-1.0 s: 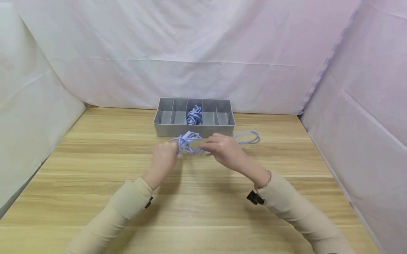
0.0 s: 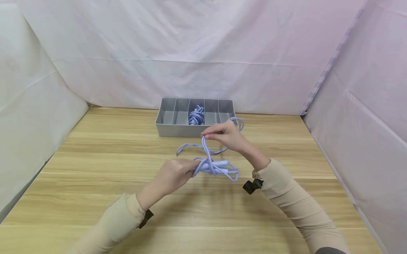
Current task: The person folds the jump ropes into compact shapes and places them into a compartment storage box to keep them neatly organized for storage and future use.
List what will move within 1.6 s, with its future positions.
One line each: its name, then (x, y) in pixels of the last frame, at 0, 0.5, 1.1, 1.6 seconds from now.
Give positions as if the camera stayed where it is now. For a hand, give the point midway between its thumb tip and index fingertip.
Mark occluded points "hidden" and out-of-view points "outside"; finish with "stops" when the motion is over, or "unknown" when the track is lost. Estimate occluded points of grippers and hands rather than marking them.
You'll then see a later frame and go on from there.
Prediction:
light blue jump rope: (209, 167) (203, 145) (194, 131) (189, 124)
left hand: (197, 169) (192, 151) (188, 140) (184, 134)
right hand: (204, 136) (205, 140) (204, 135) (195, 132)

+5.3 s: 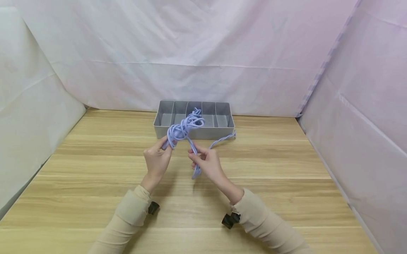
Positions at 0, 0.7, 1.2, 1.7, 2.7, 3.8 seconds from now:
light blue jump rope: (181, 130) (165, 124) (157, 124) (186, 152) (203, 153) (186, 140)
left hand: (171, 138) (156, 133) (148, 132) (177, 158) (189, 158) (178, 147)
right hand: (191, 150) (194, 157) (203, 161) (196, 152) unknown

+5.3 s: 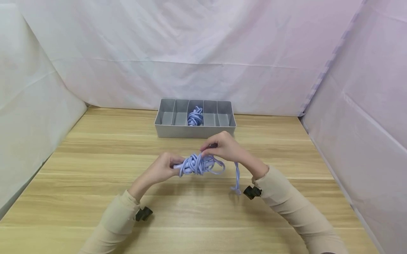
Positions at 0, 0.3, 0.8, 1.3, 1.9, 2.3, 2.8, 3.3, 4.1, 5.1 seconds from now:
light blue jump rope: (198, 164) (201, 168) (198, 157) (185, 140) (176, 136) (179, 138) (191, 166) (199, 178) (201, 174) (193, 153)
left hand: (188, 170) (189, 174) (189, 168) (178, 155) (169, 150) (170, 151) (180, 173) (187, 188) (191, 187) (187, 171)
right hand: (201, 154) (200, 155) (198, 150) (198, 156) (205, 167) (210, 162) (208, 160) (199, 167) (201, 162) (207, 150)

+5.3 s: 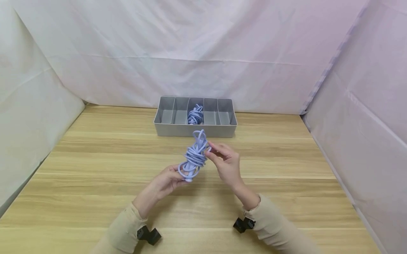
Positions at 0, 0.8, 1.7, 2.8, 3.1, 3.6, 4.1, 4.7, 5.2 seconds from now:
light blue jump rope: (195, 156) (192, 154) (190, 157) (188, 152) (188, 153) (189, 156) (192, 158) (189, 158) (185, 155)
left hand: (189, 174) (188, 172) (187, 174) (182, 166) (181, 164) (181, 169) (184, 173) (181, 172) (177, 165)
right hand: (207, 149) (204, 143) (201, 147) (199, 149) (199, 152) (201, 153) (205, 154) (202, 152) (199, 152)

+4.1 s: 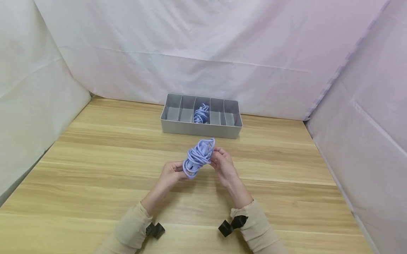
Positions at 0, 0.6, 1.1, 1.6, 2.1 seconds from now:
light blue jump rope: (198, 157) (196, 157) (191, 153) (199, 144) (210, 143)
left hand: (189, 171) (187, 170) (182, 163) (190, 157) (201, 156)

